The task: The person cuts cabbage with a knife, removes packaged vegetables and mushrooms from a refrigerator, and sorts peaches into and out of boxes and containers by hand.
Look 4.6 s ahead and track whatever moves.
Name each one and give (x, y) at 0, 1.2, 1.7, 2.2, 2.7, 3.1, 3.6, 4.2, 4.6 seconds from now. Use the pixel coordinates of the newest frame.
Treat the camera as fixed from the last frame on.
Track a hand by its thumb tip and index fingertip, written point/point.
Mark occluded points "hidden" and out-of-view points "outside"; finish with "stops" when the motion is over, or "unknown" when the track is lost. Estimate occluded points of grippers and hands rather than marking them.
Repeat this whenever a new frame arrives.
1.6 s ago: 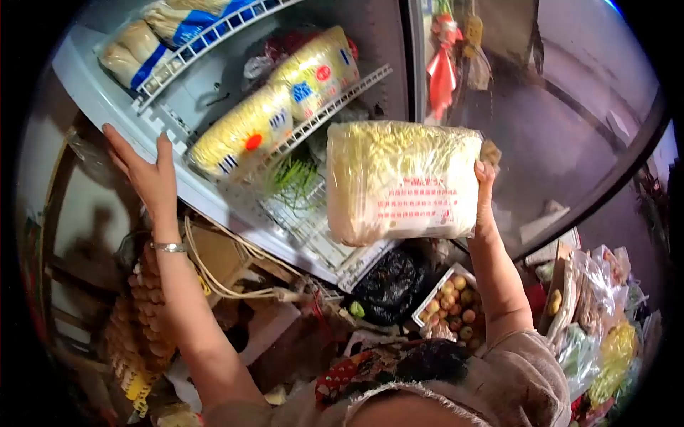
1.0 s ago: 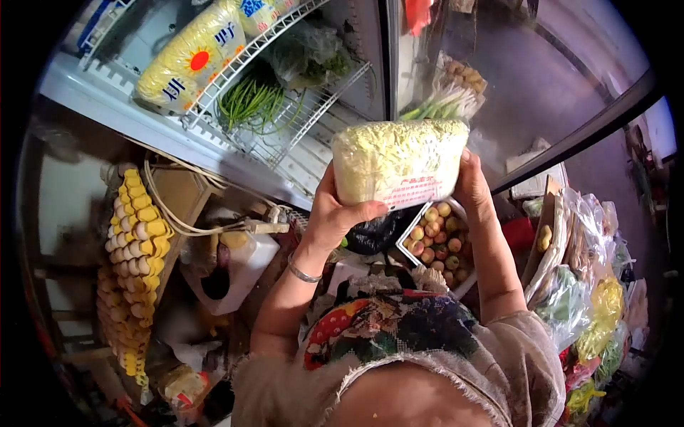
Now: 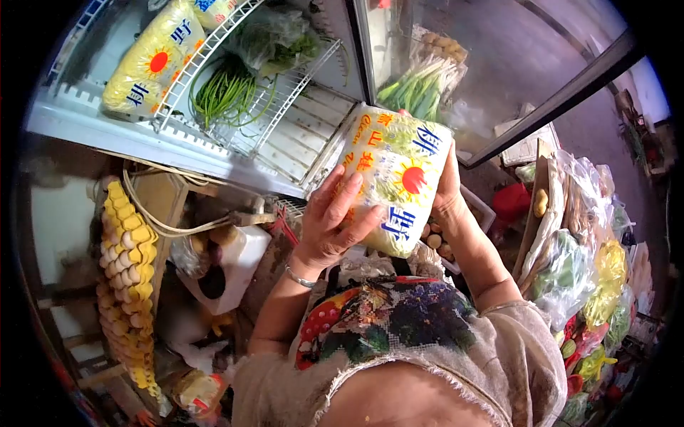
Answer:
plastic-wrapped pack of enoki mushrooms: (393, 179) (328, 228) (329, 236) (307, 269) (303, 297) (300, 271) (419, 206) (541, 211) (616, 272)
glass refrigerator door: (481, 64) (484, 2) (468, 10) outside (249, 26) (257, 80) stops
left hand: (367, 210)/(381, 207) (329, 250)/(319, 237) (331, 256)/(315, 244) (316, 286)/(298, 277) (314, 313)/(300, 312) (309, 293)/(292, 286) (398, 223)/(388, 197) (394, 224)/(388, 207) (428, 231)/(427, 213)
right hand: (443, 125)/(399, 115) (563, 122)/(558, 113) (493, 187)/(495, 163) (367, 226)/(373, 200) (230, 178)/(227, 157) (304, 198)/(295, 186) (454, 213)/(428, 213) (558, 235)/(542, 224) (601, 282)/(615, 287)

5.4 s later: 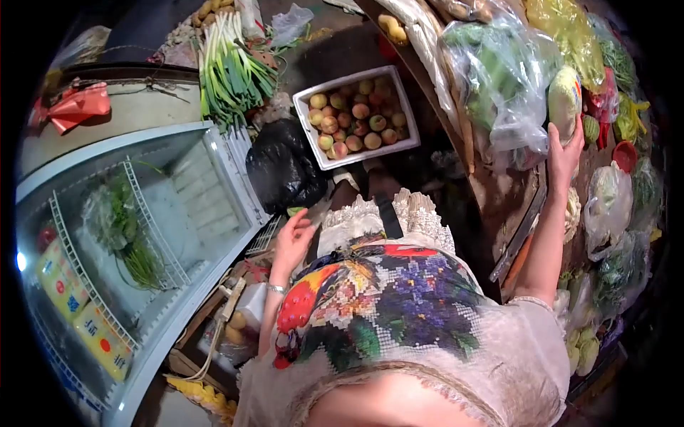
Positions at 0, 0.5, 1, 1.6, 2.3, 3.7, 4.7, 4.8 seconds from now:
empty white foam box: hidden (309, 225) (309, 225) (323, 226) (339, 251) hidden hidden hidden
left hand: (313, 230)/(306, 211) (317, 251)/(314, 239) (346, 265)/(340, 256) (341, 224)/(342, 216) (361, 262)/(358, 261) (276, 206)/(278, 207) (230, 8)/(231, 11) outside
right hand: (552, 123)/(577, 114) (422, 206)/(422, 189) (404, 197)/(396, 188) (390, 196)/(375, 188) (387, 178)/(376, 166) (422, 86)/(420, 64) outside outside

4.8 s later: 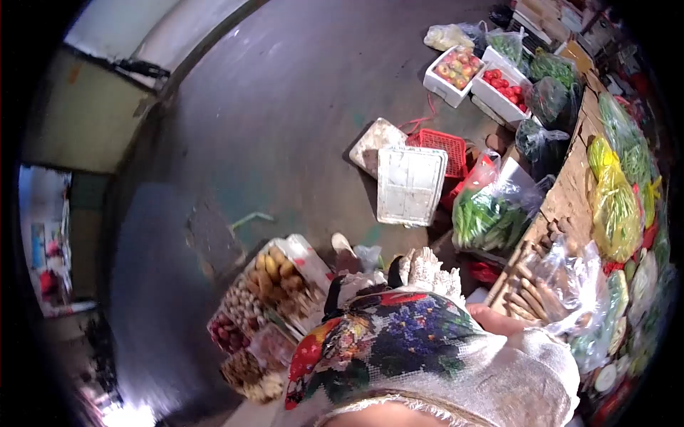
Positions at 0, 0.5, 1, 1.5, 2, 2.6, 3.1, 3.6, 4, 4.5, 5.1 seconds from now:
empty white foam box: hidden hidden hidden (255, 123) (328, 54) (355, 77) (363, 70) stops
left hand: (330, 322)/(330, 319) (285, 231)/(287, 230) (255, 197)/(256, 197) (247, 122)/(249, 122) (304, 52)/(310, 47) (337, 57)/(344, 49) (375, 49)/(375, 54) (380, 54)/(380, 58) (386, 72)/(386, 77) (416, 99)/(418, 102) (424, 104)/(429, 108)
right hand: (445, 287)/(446, 288) (386, 255)/(387, 253) (369, 157)/(372, 156) (350, 164)/(352, 165) (387, 132)/(389, 132) (398, 111)/(399, 116) (399, 92)/(402, 94) (417, 90)/(416, 93) (410, 83)/(407, 89) (453, 127)/(463, 135) (461, 130)/(469, 140)

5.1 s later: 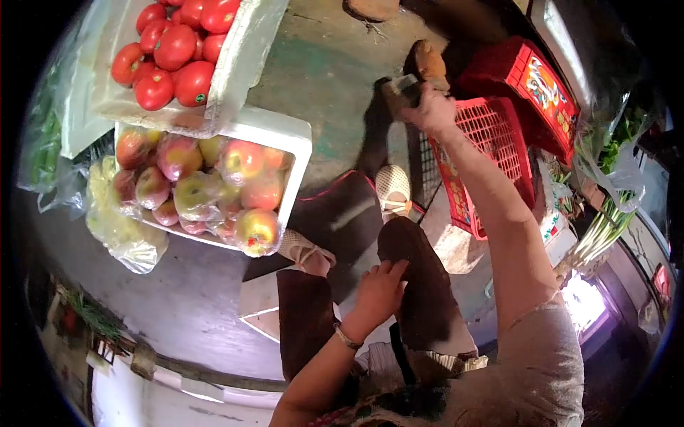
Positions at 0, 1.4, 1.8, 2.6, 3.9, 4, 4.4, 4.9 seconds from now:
gray-brown brick piece: (400, 96) (347, 237) stops
orange brick piece: (431, 64) (358, 135) (339, 141) (349, 210) stops
red plastic crate: (486, 160) (486, 160) (486, 160) (478, 162) (355, 49) (349, 49) (351, 60) (349, 63)
left hand: (402, 283)/(404, 261) (400, 284)/(409, 260) (409, 295)/(419, 277) (410, 288)/(415, 267) (417, 290)/(417, 268) stops
right hand: (401, 112)/(425, 90) (322, 174)/(315, 162) (337, 157)/(340, 136) (509, 165)/(523, 146) (399, 77)/(399, 77) (387, 79)/(387, 78) (393, 87)/(392, 82) (391, 135)/(402, 123)

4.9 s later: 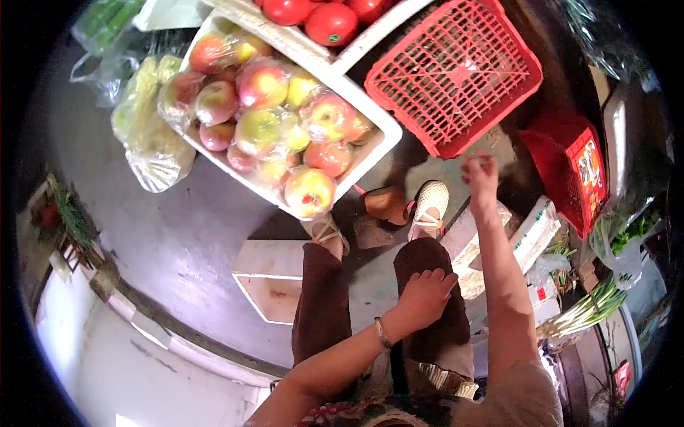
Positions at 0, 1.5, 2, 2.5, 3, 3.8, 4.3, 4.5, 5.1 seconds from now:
red plastic crate: (454, 77) (454, 77) (454, 77) (452, 79) (438, 81) (437, 67) stops
white foam box of apples: (278, 115) (286, 141) (304, 164) (304, 162) (305, 165) (303, 172) stops
left hand: (445, 295)/(452, 275) (195, 98)/(205, 97) (216, 139)/(221, 125) (213, 140)/(214, 123) (215, 138)/(215, 124) (191, 160)/(186, 143) (345, 378)/(343, 347) (350, 362)/(345, 330) (369, 359)/(378, 331)
right hand: (466, 156)/(475, 149) (363, 180)/(361, 181) (384, 199)/(387, 198) (450, 149)/(468, 144) (443, 132)/(456, 117) (440, 305)/(449, 270) (436, 364)/(446, 339) (441, 365)/(453, 337) (495, 304)/(518, 283)

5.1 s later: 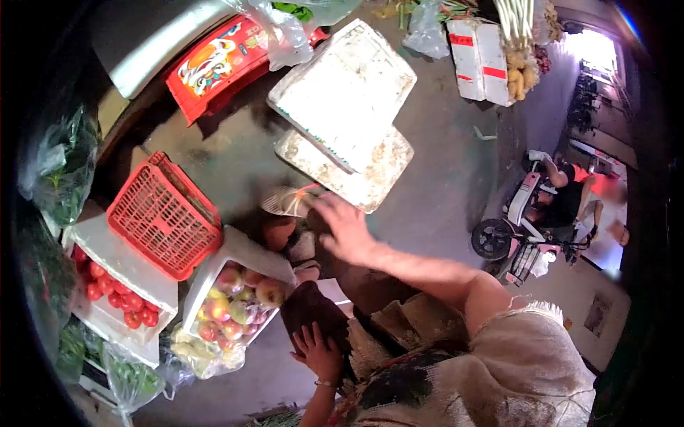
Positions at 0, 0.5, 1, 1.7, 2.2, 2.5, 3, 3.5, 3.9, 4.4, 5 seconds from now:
white foam box with green print: (343, 94) (342, 99) (344, 122) (414, 135) (435, 153) (435, 153) (435, 153) (435, 153) (435, 153) (435, 153) hidden
dirty stained white foam box: (347, 165) (347, 165) (347, 165) (379, 168) (400, 191) (400, 191) (400, 191) hidden hidden hidden hidden
left hand: (330, 339)/(313, 325) (333, 337)/(317, 323) (334, 336)/(318, 321) (341, 335)/(323, 320) (350, 332)/(329, 318) (358, 335)/(336, 328) (390, 362)/(389, 350) (408, 386)/(412, 379) (392, 355)/(387, 346) (379, 293)/(361, 276) outside
right hand: (327, 241)/(320, 203) (346, 170)/(348, 160) (350, 204)/(342, 195) (370, 204)/(370, 190) (355, 289)/(333, 268) (356, 296)/(333, 280) (368, 295)/(351, 282) (465, 225)/(464, 225) (486, 211)/(476, 205) (512, 150)/(508, 148) (532, 99)/(521, 91)

